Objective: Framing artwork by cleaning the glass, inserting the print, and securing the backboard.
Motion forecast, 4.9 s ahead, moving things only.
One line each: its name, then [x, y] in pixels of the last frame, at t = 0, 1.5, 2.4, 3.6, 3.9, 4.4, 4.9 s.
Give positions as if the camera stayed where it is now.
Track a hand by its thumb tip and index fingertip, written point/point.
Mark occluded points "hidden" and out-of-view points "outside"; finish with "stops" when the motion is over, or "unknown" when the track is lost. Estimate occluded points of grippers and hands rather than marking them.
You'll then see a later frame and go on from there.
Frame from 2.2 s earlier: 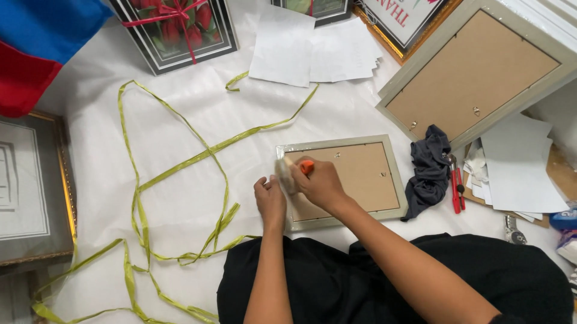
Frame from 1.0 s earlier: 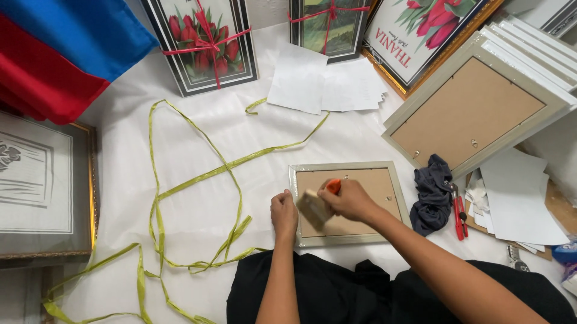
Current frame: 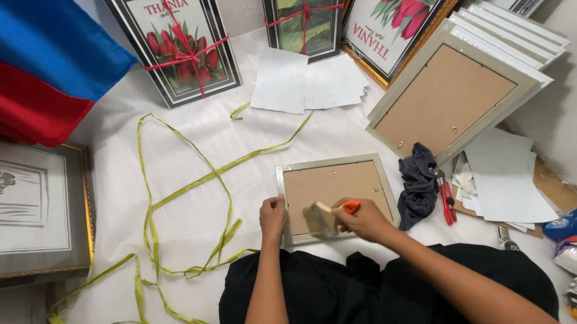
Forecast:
paintbrush with orange-tipped handle: [332, 213] [383, 165] [399, 220] [434, 206] [419, 209] [402, 210] [349, 206]
silver picture frame: [336, 199] [336, 201] [333, 201] [339, 186] [334, 191] [327, 196] [323, 198]
left hand: [282, 196]/[278, 201] [282, 195]/[276, 203] [282, 203]/[275, 208] [272, 190]/[270, 181] [271, 195]/[269, 189] [280, 195]/[276, 192] [279, 196]/[276, 192]
right hand: [336, 210]/[333, 210] [386, 162]/[386, 163] [384, 196]/[387, 195] [398, 177]/[398, 171] [387, 185]/[388, 174] [382, 189]/[380, 180] [354, 206]/[349, 202]

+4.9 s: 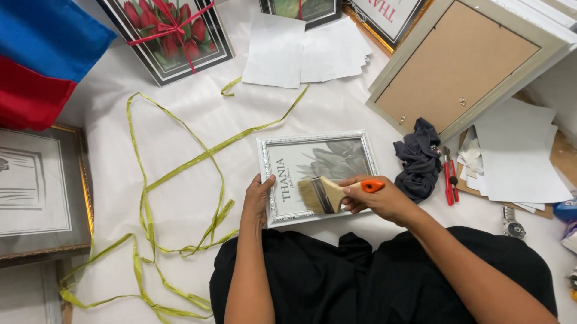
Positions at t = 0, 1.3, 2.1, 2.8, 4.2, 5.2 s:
paintbrush with orange-tipped handle: [337, 192] [469, 255] [520, 230] stops
silver picture frame: [319, 177] [327, 182] [336, 179] [330, 173] [331, 180] [333, 181]
left hand: [273, 177]/[270, 172] [279, 179]/[277, 169] [282, 186]/[280, 173] [219, 195]/[250, 208] [275, 188]/[269, 196] [275, 188]/[272, 200]
right hand: [346, 190]/[342, 185] [426, 194]/[442, 189] [411, 140]/[396, 171] [408, 147]/[387, 165] [377, 170]/[382, 161] [380, 169]/[385, 162]

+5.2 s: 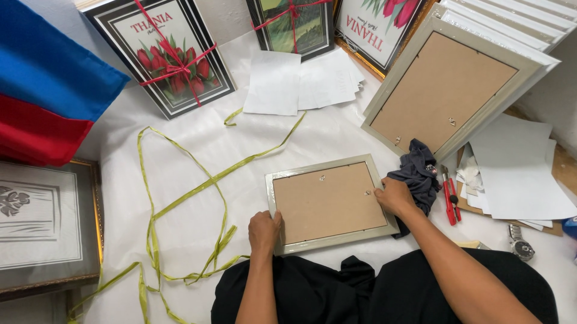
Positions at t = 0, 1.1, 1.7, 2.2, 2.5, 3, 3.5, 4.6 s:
brown backboard: [330, 203] [329, 196] [330, 193] [332, 191] [334, 189] [263, 150] [210, 194] [216, 198]
left hand: [275, 212]/[273, 224] [302, 234]/[276, 199] [303, 235]/[276, 199] [306, 228]/[276, 199] [288, 205]/[273, 201] [240, 198]/[241, 195] [209, 216]/[213, 219] [298, 211]/[292, 215]
right hand: [378, 189]/[383, 182] [371, 187]/[371, 188] [369, 180]/[378, 175] [376, 171]/[375, 169] [384, 167]/[382, 165] [386, 153]/[385, 154] [370, 197]/[372, 191] [363, 203]/[366, 206]

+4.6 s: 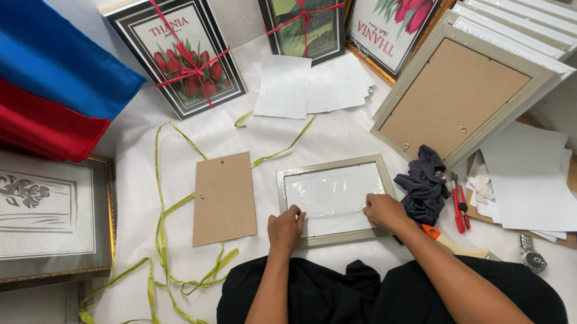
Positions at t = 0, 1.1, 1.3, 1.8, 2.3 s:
silver picture frame: [337, 200] [325, 196] stops
clear plastic film: [334, 196] [318, 156] [320, 163] [322, 169] [319, 151]
left hand: [303, 214]/[297, 217] [282, 194]/[265, 183] [284, 197]/[266, 185] [290, 199]/[274, 187] [290, 199]/[274, 188]
right hand: [368, 208]/[372, 212] [321, 132]/[322, 128] [325, 139]/[326, 128] [342, 184]/[349, 175] [339, 149]/[340, 146]

